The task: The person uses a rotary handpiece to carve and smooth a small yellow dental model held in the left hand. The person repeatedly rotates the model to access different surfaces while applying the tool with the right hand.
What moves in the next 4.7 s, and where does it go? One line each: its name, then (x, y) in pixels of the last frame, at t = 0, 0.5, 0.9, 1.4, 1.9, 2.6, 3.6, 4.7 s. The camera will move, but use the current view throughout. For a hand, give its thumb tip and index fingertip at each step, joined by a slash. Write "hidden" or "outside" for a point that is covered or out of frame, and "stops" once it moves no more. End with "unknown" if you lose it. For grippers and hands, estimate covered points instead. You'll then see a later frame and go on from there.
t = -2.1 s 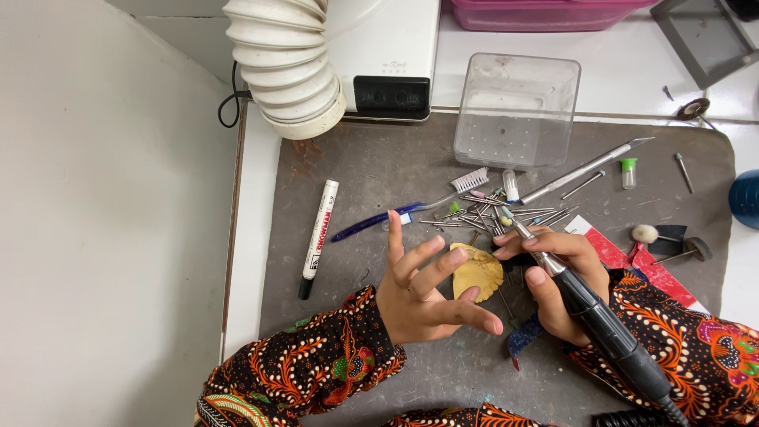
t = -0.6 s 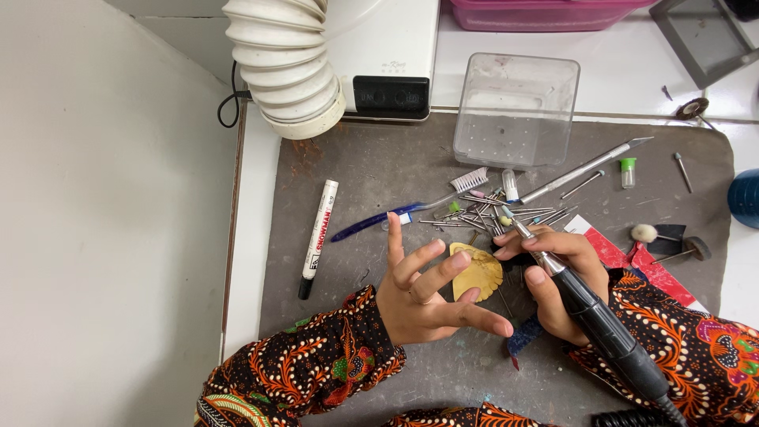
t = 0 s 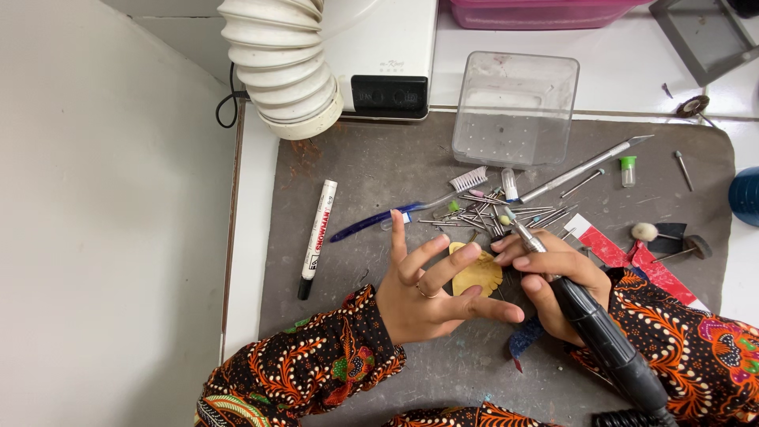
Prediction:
black rotary handpiece: (593, 323) (602, 354) (603, 357) (605, 352) (598, 317) (566, 327) (561, 328) (564, 316)
yellow dental model: (477, 272) (477, 272) (477, 272) (477, 272) (478, 273) (478, 280) (492, 278) (487, 293)
left hand: (485, 293)/(518, 322) (495, 300)/(522, 332) (493, 303)/(515, 324) (492, 307)/(511, 323) (472, 265)/(472, 209) (477, 282)/(501, 270) (487, 296)/(494, 254) (480, 283)/(485, 254)
right hand: (528, 279)/(524, 263) (533, 335)/(517, 313) (533, 335)/(519, 321) (536, 325)/(527, 313) (538, 269)/(535, 255) (491, 299)/(496, 273) (493, 291)/(509, 275) (497, 276)/(507, 260)

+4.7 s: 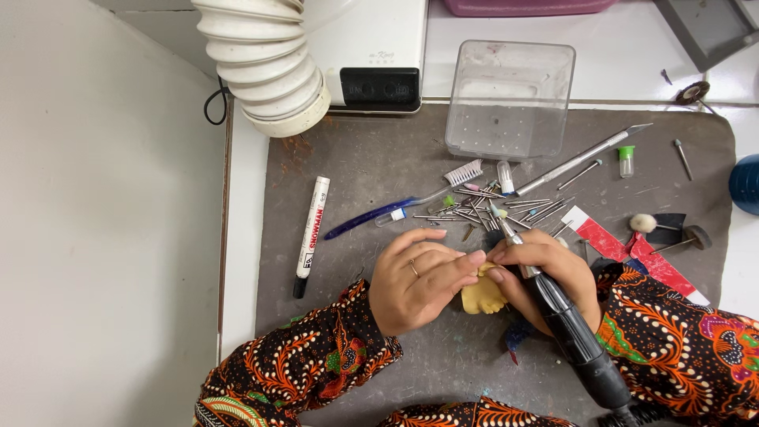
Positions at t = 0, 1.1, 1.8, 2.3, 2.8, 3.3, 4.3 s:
black rotary handpiece: (561, 314) (561, 317) (556, 327) (557, 328) (554, 327) (549, 329) (573, 310)
yellow dental model: (483, 291) (478, 265) (486, 259) (487, 257) (486, 256) (485, 257) (491, 304)
left hand: (476, 281)/(480, 254) (479, 282)/(469, 219) (471, 279)/(493, 249) (468, 276)/(490, 253) (466, 276)/(489, 251) (471, 278)/(491, 254) (473, 308)/(485, 254)
right hand: (493, 274)/(502, 258) (497, 275)/(511, 263) (492, 287)/(511, 284) (494, 286)/(510, 284) (489, 287)/(508, 284) (487, 289)/(505, 284) (496, 276)/(507, 260)

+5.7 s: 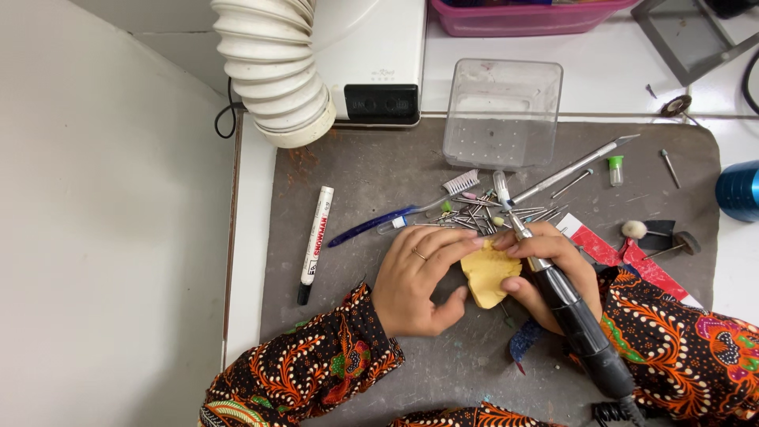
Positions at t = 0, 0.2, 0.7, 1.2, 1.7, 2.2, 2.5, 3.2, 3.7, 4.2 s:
black rotary handpiece: (568, 308) (553, 317) (551, 317) (546, 325) (548, 323) (548, 322) (558, 320) (550, 321) (542, 321) (551, 317)
yellow dental model: (489, 274) (478, 276) (481, 270) (481, 279) (480, 277) (479, 283) (481, 293) (481, 296) (480, 297) (483, 288)
small ivory dental bridge: hidden (463, 249) hidden hidden hidden (466, 277) (465, 272) hidden hidden (470, 267)
left hand: (463, 290)/(471, 244) (461, 272)/(463, 236) (456, 280)/(466, 266) (474, 301)/(473, 259) (475, 299)/(474, 262) (476, 293)/(473, 257) (476, 286)/(469, 258) (472, 283)/(472, 264) (471, 282)/(468, 263) (473, 280)/(470, 256)
right hand: (501, 283)/(511, 254) (484, 288)/(495, 258) (484, 284)/(497, 259) (490, 294)/(503, 280) (489, 292)/(497, 271) (491, 286)/(497, 267) (498, 270)/(501, 257) (493, 273)/(494, 261) (490, 275)/(488, 262) (495, 266)/(499, 255)

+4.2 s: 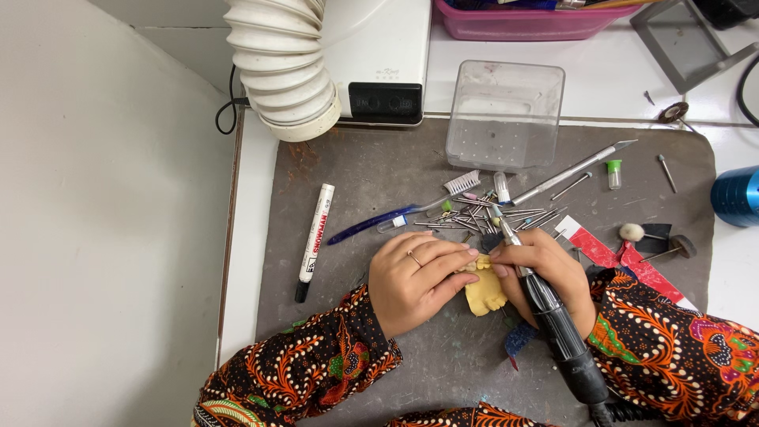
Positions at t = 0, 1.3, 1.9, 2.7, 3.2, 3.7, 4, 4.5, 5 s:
black rotary handpiece: (551, 316) (549, 319) (540, 314) (534, 317) (537, 314) (534, 317) (543, 315) stops
left hand: (474, 279)/(471, 255) (473, 278)/(467, 262) (473, 279)/(466, 273) (469, 274)/(466, 263) (469, 273)/(464, 257) (471, 279)/(468, 267) (472, 277)/(465, 263) (473, 276)/(467, 261) (470, 277)/(467, 269)
right hand: (496, 265)/(500, 254) (497, 269)/(501, 259) (494, 271)/(495, 260) (499, 282)/(488, 258) (495, 270)/(494, 256) (497, 282)/(489, 261) (495, 268)/(497, 254) stops

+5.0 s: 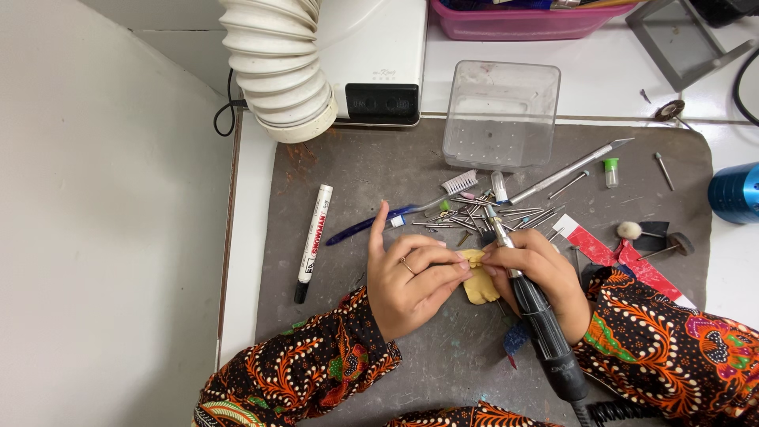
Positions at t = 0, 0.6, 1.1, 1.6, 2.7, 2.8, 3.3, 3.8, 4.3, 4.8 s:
black rotary handpiece: (537, 312) (539, 311) (545, 313) (541, 311) (530, 324) (532, 323) (533, 323) (558, 329) (566, 352) (570, 350)
yellow dental model: (479, 278) (480, 276) (480, 277) (479, 276) (466, 290) (466, 289) (468, 282) (468, 280) stops
small ivory dental bridge: (465, 263) (465, 262) (465, 263) (465, 263) (436, 253) (439, 253) (443, 269) (448, 271) (447, 271) (457, 275)
left hand: (467, 276)/(463, 268) (467, 273)/(462, 261) (468, 273)/(464, 261) (467, 273)/(462, 261) (442, 262)/(433, 244) (441, 262)/(434, 244) (447, 280)/(435, 261) (449, 282)/(438, 265) (451, 282)/(449, 260) (457, 290)/(455, 267)
right hand: (491, 268)/(491, 255) (490, 267)/(491, 253) (493, 267)/(498, 255) (490, 266)/(496, 252) (480, 292)/(473, 279) (480, 290)/(473, 276) (476, 287)/(473, 274) (494, 298)/(504, 272) (501, 333)/(500, 304) (508, 331)/(501, 304)

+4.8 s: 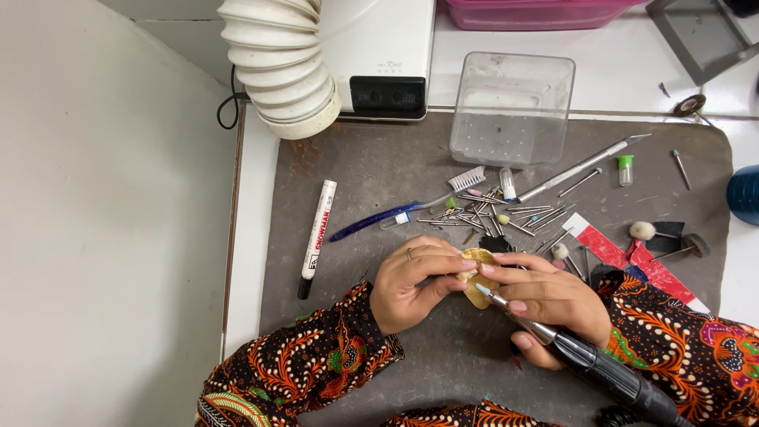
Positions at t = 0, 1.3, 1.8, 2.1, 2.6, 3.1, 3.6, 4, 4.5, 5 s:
left hand: (465, 290)/(464, 267) (467, 297)/(472, 275) (467, 296)/(478, 273) stops

